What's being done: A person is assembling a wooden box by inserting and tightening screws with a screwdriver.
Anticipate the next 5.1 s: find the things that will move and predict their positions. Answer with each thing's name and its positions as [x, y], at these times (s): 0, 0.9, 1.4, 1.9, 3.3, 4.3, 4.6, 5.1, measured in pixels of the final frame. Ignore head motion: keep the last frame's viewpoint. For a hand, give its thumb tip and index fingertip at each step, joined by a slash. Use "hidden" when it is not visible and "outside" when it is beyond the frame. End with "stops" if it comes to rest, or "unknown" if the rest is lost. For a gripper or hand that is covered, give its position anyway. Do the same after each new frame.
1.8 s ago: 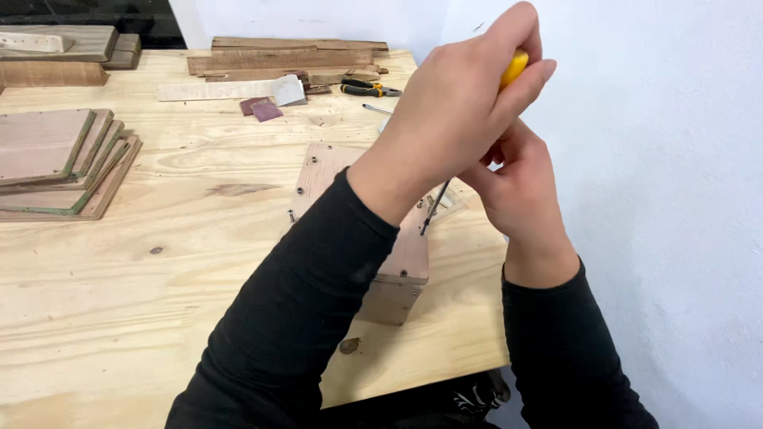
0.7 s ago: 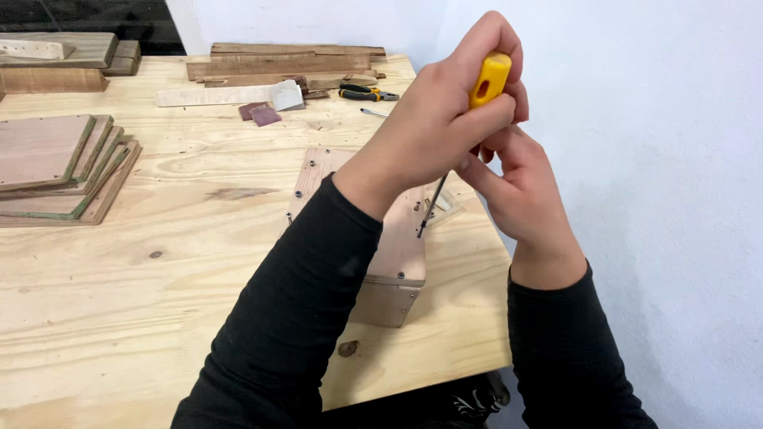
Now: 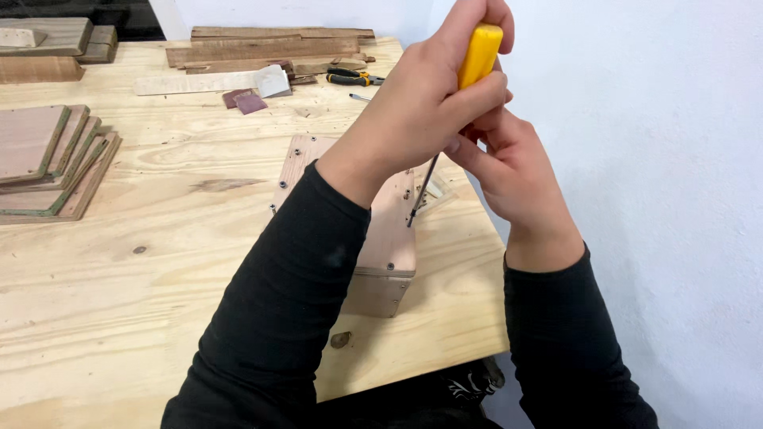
yellow-handled screwdriver: [470, 79] [473, 71] [482, 93] [478, 69] [437, 113] [568, 100] [556, 100] [455, 99]
left hand: [492, 88]/[502, 55] [488, 79]/[493, 61] [522, 89]/[520, 73] [513, 54]/[495, 53] [518, 0]/[460, 63] [413, 191]/[413, 196] [406, 227]/[408, 218] [404, 238]/[405, 230]
right hand: [447, 139]/[447, 131] [444, 137]/[466, 147] [447, 149]/[465, 147] [436, 143]/[444, 155] [430, 125]/[418, 114] [568, 103]/[545, 97] [556, 105]/[533, 99] [449, 110]/[431, 115]

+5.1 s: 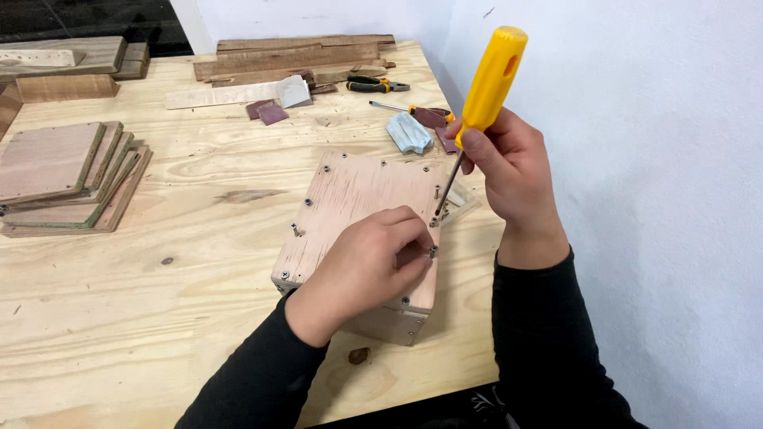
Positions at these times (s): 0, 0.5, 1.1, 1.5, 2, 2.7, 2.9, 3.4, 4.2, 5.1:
yellow-handled screwdriver: [477, 117] [475, 125] [484, 125] [484, 136] [467, 133] [481, 138] [477, 111] [486, 138] [491, 135] hidden
left hand: [424, 259]/[425, 251] [426, 258]/[428, 251] [525, 120]/[494, 78] [515, 95]/[521, 81] [492, 73]/[497, 72] [512, 92]/[512, 61] [516, 85]/[505, 55] [522, 81]/[532, 34] [521, 81]/[532, 43] [557, 37]/[560, 61]
right hand: [470, 128]/[452, 133] [464, 142]/[448, 141] [453, 142]/[485, 157] [466, 153]/[462, 151] [461, 144]/[457, 144] [465, 150]/[464, 128] [454, 155]/[465, 147] [459, 154]/[465, 152] [468, 150]/[469, 142] [456, 161]/[477, 162]

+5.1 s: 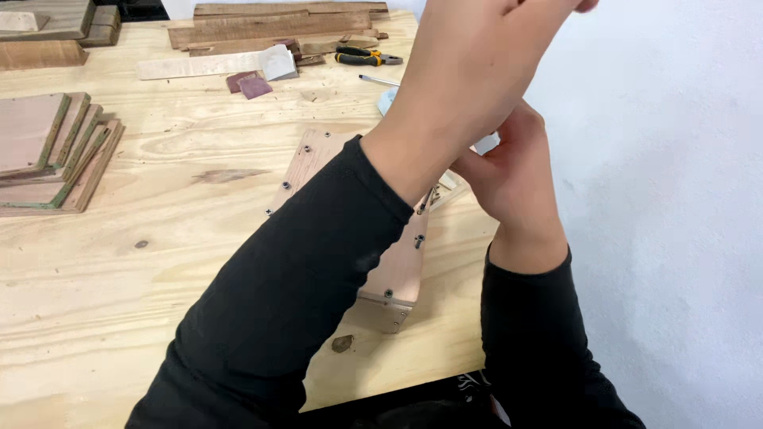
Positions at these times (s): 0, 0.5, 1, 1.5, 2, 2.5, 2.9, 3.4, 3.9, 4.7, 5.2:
yellow-handled screwdriver: hidden hidden [471, 112] [453, 105] [483, 123] [472, 116] [472, 118] [468, 122] [473, 122] [482, 121] [448, 172]
left hand: outside/[569, 25] [544, 2]/[529, 39] [568, 19]/[537, 72] [508, 12]/[503, 58] [620, 15]/[549, 76] [601, 10]/[518, 81] [600, 19]/[517, 65] [544, 39]/[510, 68] [530, 3]/[513, 34] [572, 42]/[546, 76] [530, 36]/[530, 48]
right hand: [446, 144]/[469, 144] [443, 141]/[473, 141] [443, 135]/[439, 136] [436, 139]/[418, 132] [454, 144]/[445, 125] [447, 145]/[430, 144] [437, 144]/[445, 151] [437, 141]/[453, 153] [454, 145]/[467, 163] [449, 138]/[462, 150] [455, 139]/[484, 163]

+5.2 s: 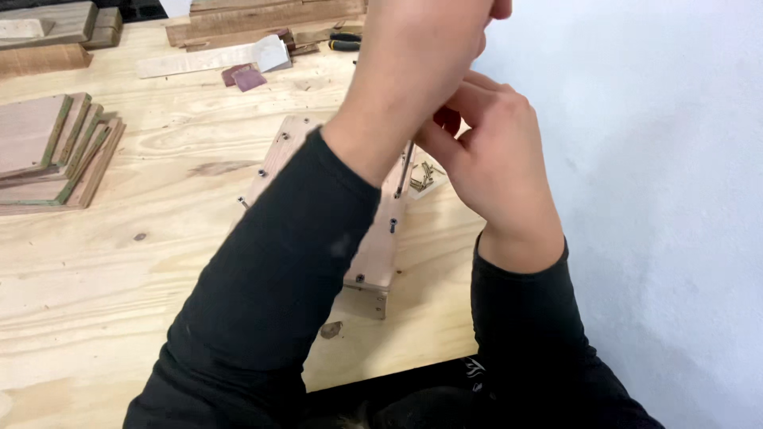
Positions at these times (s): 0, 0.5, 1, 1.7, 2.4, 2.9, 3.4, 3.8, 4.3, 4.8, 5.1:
yellow-handled screwdriver: [409, 155] [424, 75] [412, 111] [426, 97] [420, 114] [435, 109] [428, 101] [423, 95] [440, 91] [417, 127] [421, 141]
metal screw: [397, 195] [392, 198] [393, 203] [392, 202] [399, 207] [398, 205] [397, 202] [396, 201] [386, 205] [370, 217] [371, 213]
left hand: [482, 4]/[482, 16] outside/[457, 7] outside/[421, 39] outside/[454, 35] outside/[435, 44] [481, 3]/[484, 46] [497, 11]/[493, 37] outside/[459, 23] outside/[528, 24] outside/[518, 33] [361, 128]/[373, 108]
right hand: [416, 120]/[447, 144] [408, 102]/[420, 123] [389, 121]/[403, 130] [408, 120]/[409, 125] [400, 128]/[421, 145] [406, 129]/[445, 156] [429, 129]/[457, 147] [393, 116]/[434, 150] [420, 108]/[426, 90] [445, 87]/[423, 72] [416, 97]/[418, 94]

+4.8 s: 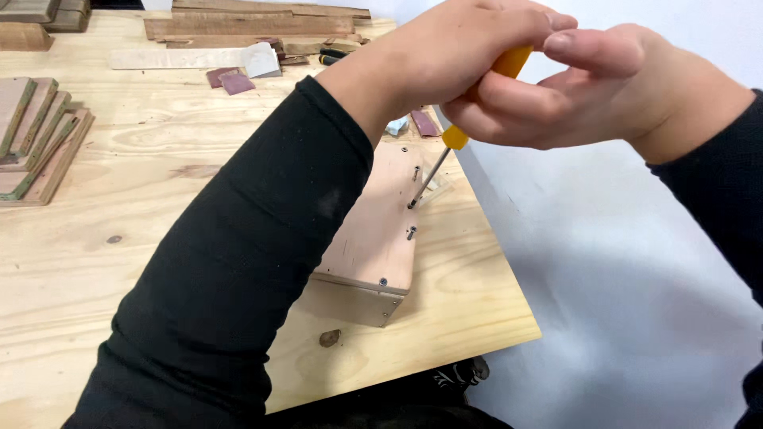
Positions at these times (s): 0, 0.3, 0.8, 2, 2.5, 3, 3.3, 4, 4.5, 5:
yellow-handled screwdriver: [461, 129] [456, 142] [466, 128] [474, 134] [463, 133] [474, 126] [464, 135] [445, 156] [456, 140] [486, 135]
left hand: [558, 18]/[555, 63] [418, 124]/[417, 110] [410, 298]/[381, 189] [407, 290]/[380, 191] [405, 287]/[380, 191] stops
right hand: [482, 99]/[468, 85] [456, 105]/[457, 103] [468, 129]/[491, 92] [466, 157]/[517, 127] [480, 105]/[474, 108] [453, 155]/[510, 135] [482, 99]/[479, 107] [448, 149]/[510, 118] [458, 131]/[478, 107] [460, 158]/[522, 148]

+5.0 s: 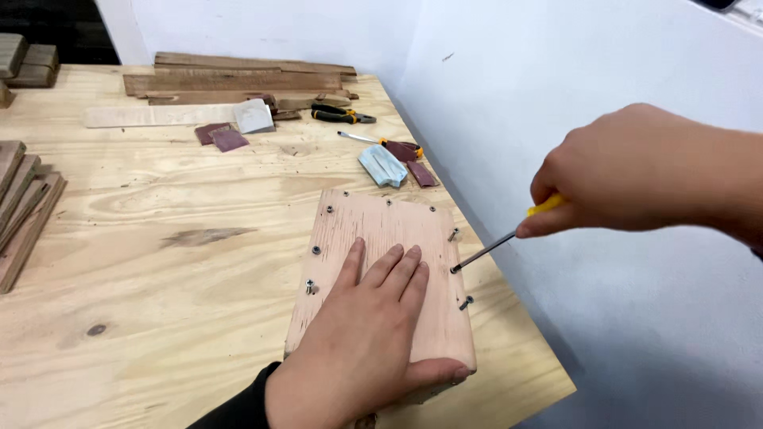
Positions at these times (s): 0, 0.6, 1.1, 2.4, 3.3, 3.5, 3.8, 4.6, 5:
yellow-handled screwdriver: [542, 207] [530, 153] [526, 157] [511, 172] [517, 157] [516, 153] [502, 144] [505, 150] [508, 151]
left hand: [468, 368]/[422, 260] [463, 363]/[427, 263] [466, 363]/[429, 263] [466, 364]/[429, 263] [501, 200]/[475, 183] [506, 179]/[481, 193] [484, 192]/[459, 203] [550, 122]/[502, 131] [550, 123]/[508, 130]
right hand: [520, 231]/[578, 219] [537, 144]/[538, 139] [534, 135]/[532, 137] [509, 138]/[522, 145] [547, 167]/[511, 130] [539, 162]/[510, 120] [518, 107]/[573, 92] [508, 64]/[567, 97] [516, 75]/[561, 96]

